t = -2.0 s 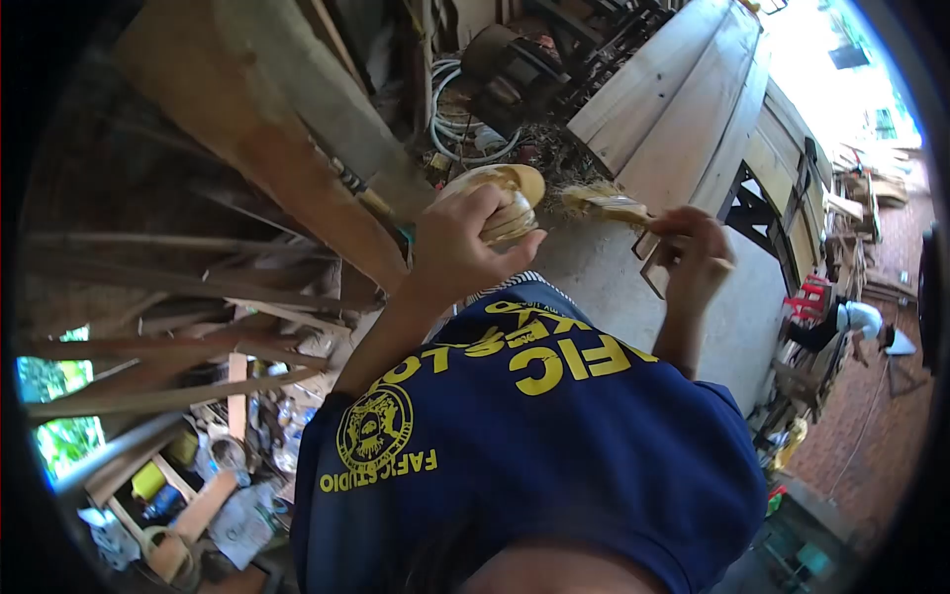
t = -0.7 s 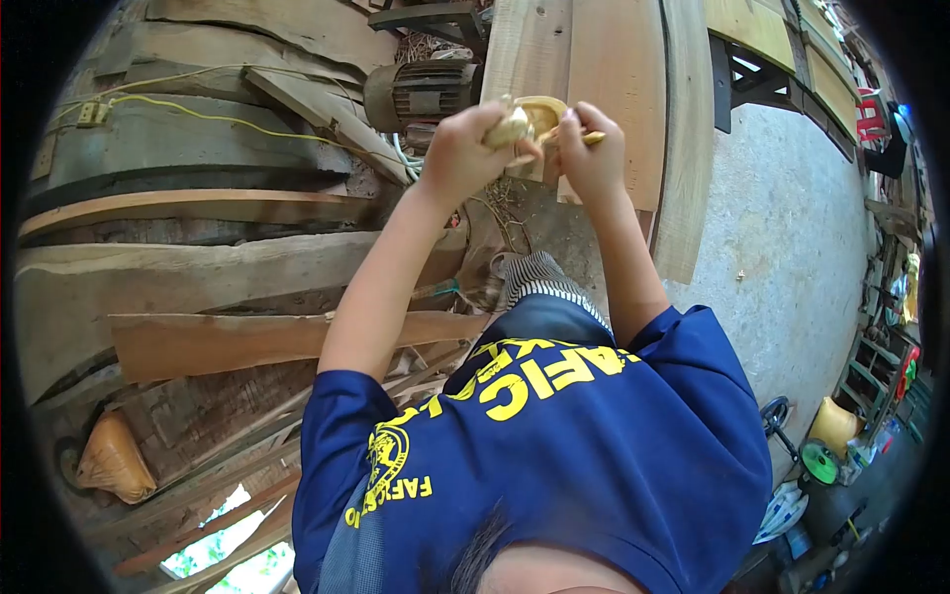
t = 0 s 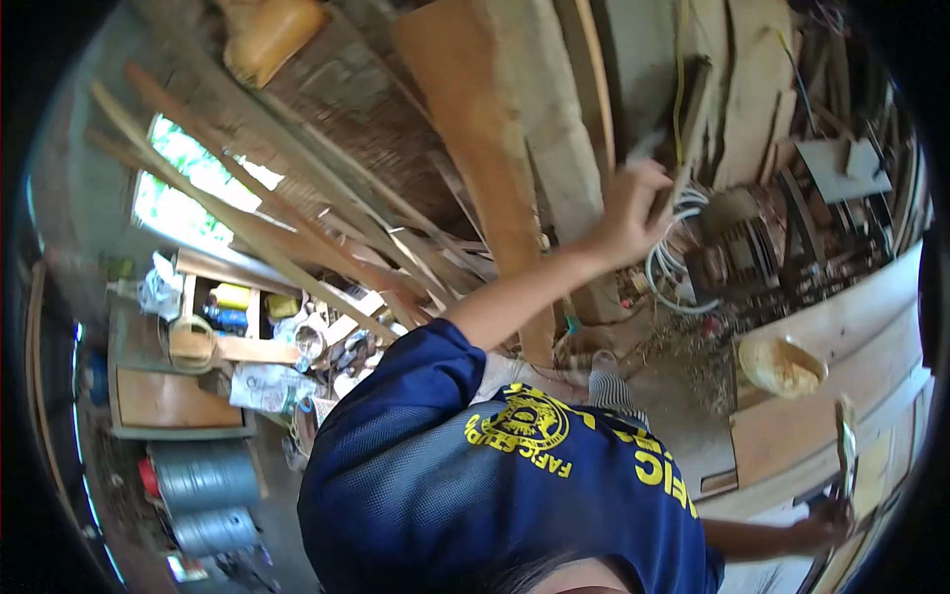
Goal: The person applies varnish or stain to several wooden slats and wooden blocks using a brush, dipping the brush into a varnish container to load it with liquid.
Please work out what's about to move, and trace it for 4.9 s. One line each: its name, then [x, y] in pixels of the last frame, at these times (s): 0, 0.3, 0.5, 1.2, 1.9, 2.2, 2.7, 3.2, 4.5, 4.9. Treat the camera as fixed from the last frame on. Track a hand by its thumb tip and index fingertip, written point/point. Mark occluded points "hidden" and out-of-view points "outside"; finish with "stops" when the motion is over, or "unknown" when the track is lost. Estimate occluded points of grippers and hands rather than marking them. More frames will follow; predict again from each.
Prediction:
yellow-handled paintbrush: [848, 463] [860, 465] [851, 409] [700, 154] [690, 264] [593, 341] [517, 453] [473, 573] [478, 519] [426, 586]
long thin wooden slat: [349, 200] [349, 200] [339, 201] [312, 202] [269, 245] [248, 442] outside outside outside outside
left hand: [669, 223]/[661, 181] [350, 124]/[305, 139] unknown

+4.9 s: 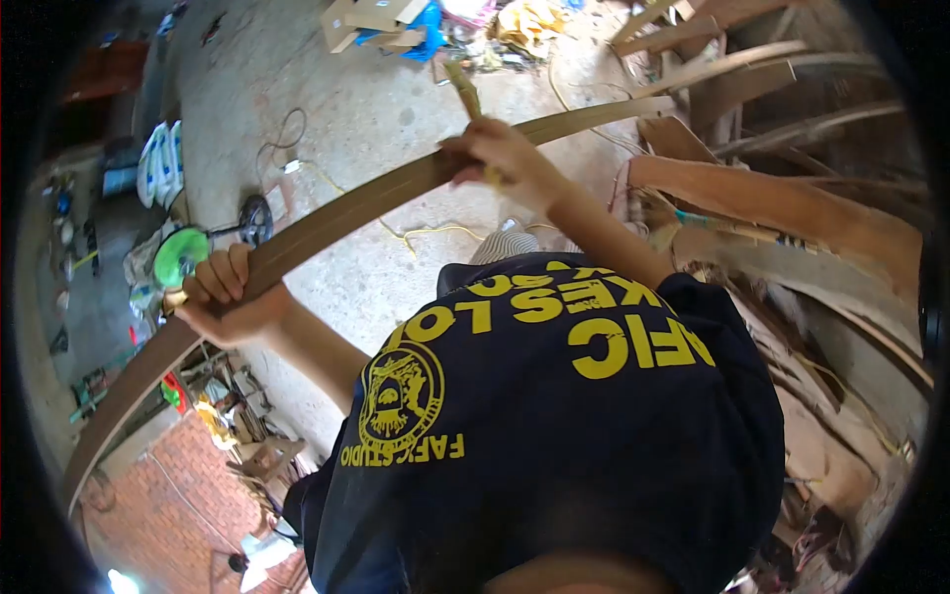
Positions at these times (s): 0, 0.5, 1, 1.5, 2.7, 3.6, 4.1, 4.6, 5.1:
yellow-handled paintbrush: [475, 119] [689, 100] [554, 206] [545, 228] [634, 129] [521, 229] [627, 196] [610, 167] [662, 207]
long thin wooden slat: [327, 226] [368, 207] [380, 212] [380, 184] [373, 190] [368, 229] [380, 211] [393, 192] [428, 167]
left hand: [178, 301]/[206, 298] [205, 312]/[228, 321] [230, 284]/[249, 290] [227, 266]/[249, 270] [262, 244]/[283, 248] [292, 261]/[314, 265] [305, 238]/[325, 243] [320, 213]/[339, 224] [323, 201]/[346, 207]
right hand: [467, 165]/[459, 136] [703, 122]/[692, 112] [621, 208]/[603, 208] [617, 202]/[596, 214] [645, 119]/[651, 156] [567, 179]/[571, 194] [625, 166]/[633, 199] [655, 139]/[659, 165] [709, 198]/[737, 245]

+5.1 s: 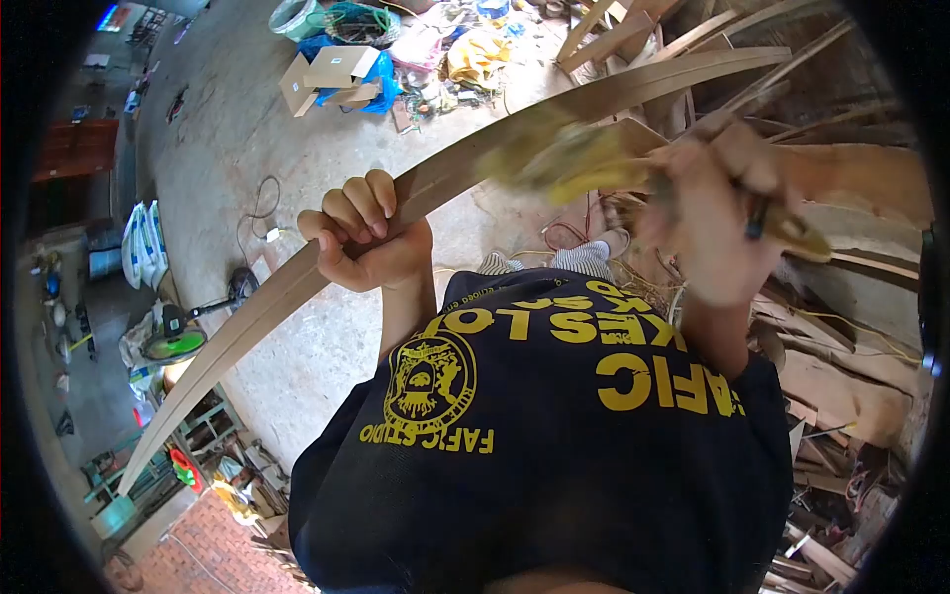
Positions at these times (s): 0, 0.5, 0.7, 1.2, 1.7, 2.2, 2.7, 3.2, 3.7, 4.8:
yellow-handled paintbrush: [631, 174] [614, 195] [688, 126] [651, 101] [540, 204] [656, 154] [793, 74] [767, 85] [744, 85] [775, 80]
long thin wooden slat: [413, 193] [424, 188] [419, 194] [393, 184] [391, 204] [417, 183] [433, 172] [434, 210] [424, 218] [451, 251]
left hand: [319, 236]/[340, 243] [327, 230]/[349, 238] [321, 239]/[342, 249] [240, 283]/[264, 290] [250, 310]/[273, 315] [238, 347]/[259, 349] [242, 339]/[258, 345] [232, 382]/[245, 381] [229, 407]/[239, 407] [236, 429]/[245, 428]
right hand: [670, 155]/[705, 187] [724, 140]/[723, 176] [720, 109]/[727, 134] [664, 80]/[672, 97] [557, 204]/[571, 206] [663, 137]/[667, 149] [818, 73]/[802, 72] [770, 70]/[766, 74] [749, 77]/[745, 82] [791, 57]/[785, 60]

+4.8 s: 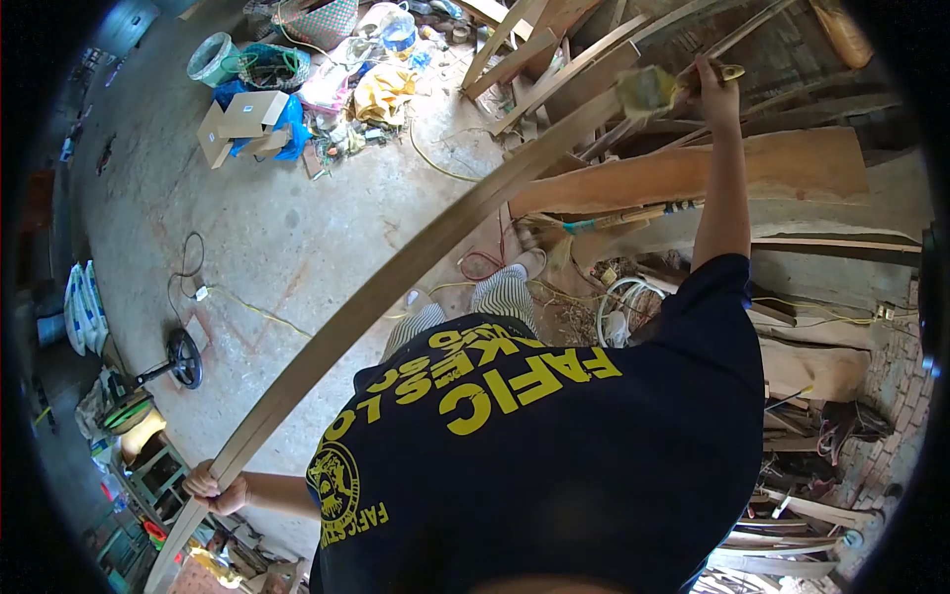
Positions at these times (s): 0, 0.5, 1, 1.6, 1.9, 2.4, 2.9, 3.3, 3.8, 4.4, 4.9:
yellow-handled paintbrush: [675, 86] [680, 58] [665, 79] [526, 179] [511, 218] [513, 186] [532, 169] [604, 136] [443, 208] [428, 265] [437, 233]
long thin wooden slat: [356, 309] [356, 311] [352, 322] [327, 316] [305, 340] [299, 325] [306, 333] [303, 358] [267, 338] [270, 334] [236, 355]
left hand: [195, 502]/[202, 501] [194, 504]/[202, 503] [192, 492]/[201, 492] [193, 468]/[204, 467] [192, 459]/[204, 458] [195, 445]/[208, 442] [194, 472]/[201, 467] [196, 498]/[194, 490] [219, 385]/[218, 364] [219, 416]/[217, 380] [199, 466]/[167, 410]
right hand: [693, 59]/[686, 64] [695, 41]/[692, 46] [673, 57]/[674, 64] [555, 155]/[550, 167] [515, 200]/[523, 211] [518, 165]/[527, 180] [566, 135]/[565, 146] [606, 132]/[609, 143] [451, 233]/[460, 246] [429, 269]/[445, 277] [434, 227]/[447, 236]

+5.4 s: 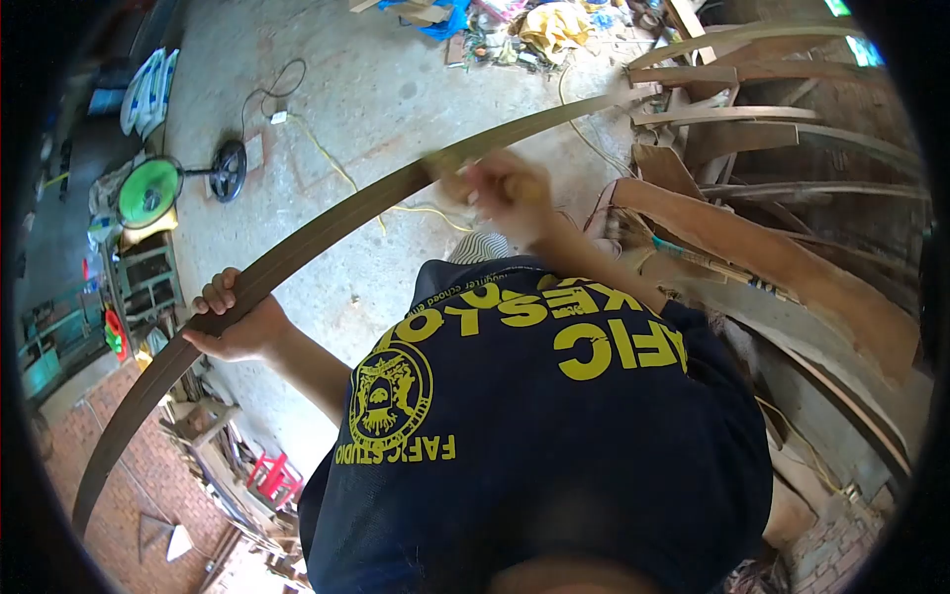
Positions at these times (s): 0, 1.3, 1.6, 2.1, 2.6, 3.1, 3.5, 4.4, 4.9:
yellow-handled paintbrush: [478, 175] [487, 164] [602, 103] [615, 105] [624, 113] [611, 121] [609, 114] [586, 130] [554, 138]
long thin wooden slat: [315, 238] [361, 251] [387, 245] [401, 249] [401, 249] [420, 226] [421, 225] [437, 255] [487, 263]
left hand: [181, 335]/[203, 312] [218, 339]/[228, 347] [222, 353]/[231, 368] [212, 367]/[224, 381] [224, 392]/[230, 398] [218, 381]/[227, 388] [207, 411]/[219, 416] [214, 568]/[233, 565] outside
right hand: [483, 167]/[482, 173] [512, 144]/[510, 154] [600, 94]/[599, 102] [615, 94]/[618, 106] [631, 105]/[633, 115] [633, 100]/[634, 107] [621, 99]/[626, 108] [623, 136]/[608, 138] [575, 128]/[561, 130]

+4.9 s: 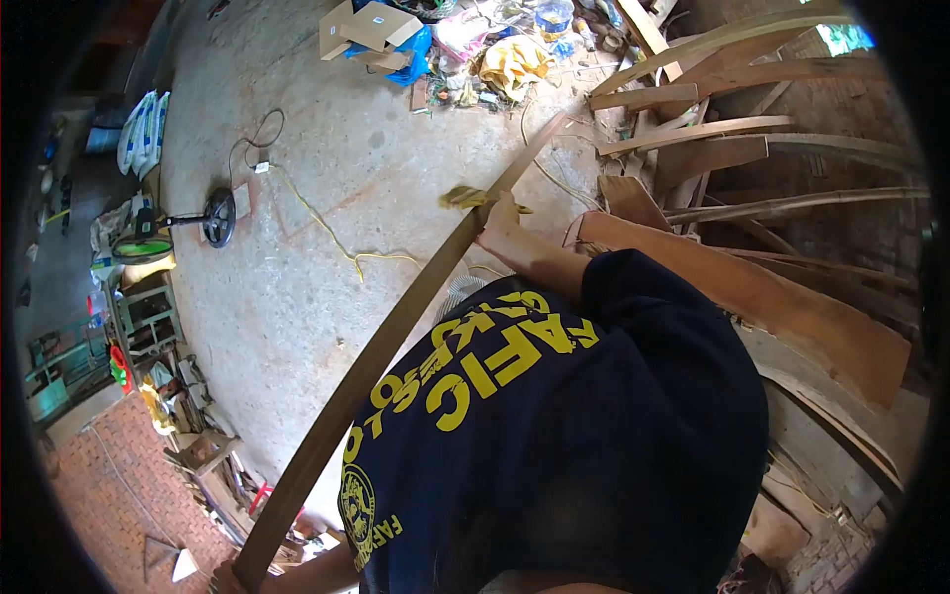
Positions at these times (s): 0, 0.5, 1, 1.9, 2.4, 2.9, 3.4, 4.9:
yellow-handled paintbrush: [482, 200] [552, 94] [562, 118] [489, 185] [414, 241] [305, 364] [260, 391] [304, 334]
long thin wooden slat: [378, 353] [387, 336] [384, 298] [360, 335] [346, 335] [312, 370] [285, 384] [285, 369]
left hand: outside [249, 582]/[244, 570] [266, 454]/[266, 435] [272, 454]/[265, 430] [273, 439]/[268, 406] [282, 429]/[273, 400] [270, 425]/[260, 401] [268, 406]/[259, 382]
right hand: [503, 187]/[488, 192] [577, 86]/[569, 86] [593, 134]/[579, 132] [488, 170]/[487, 177] [408, 227]/[416, 235] [293, 351]/[304, 352] [254, 385]/[257, 385] [297, 335]/[296, 327]

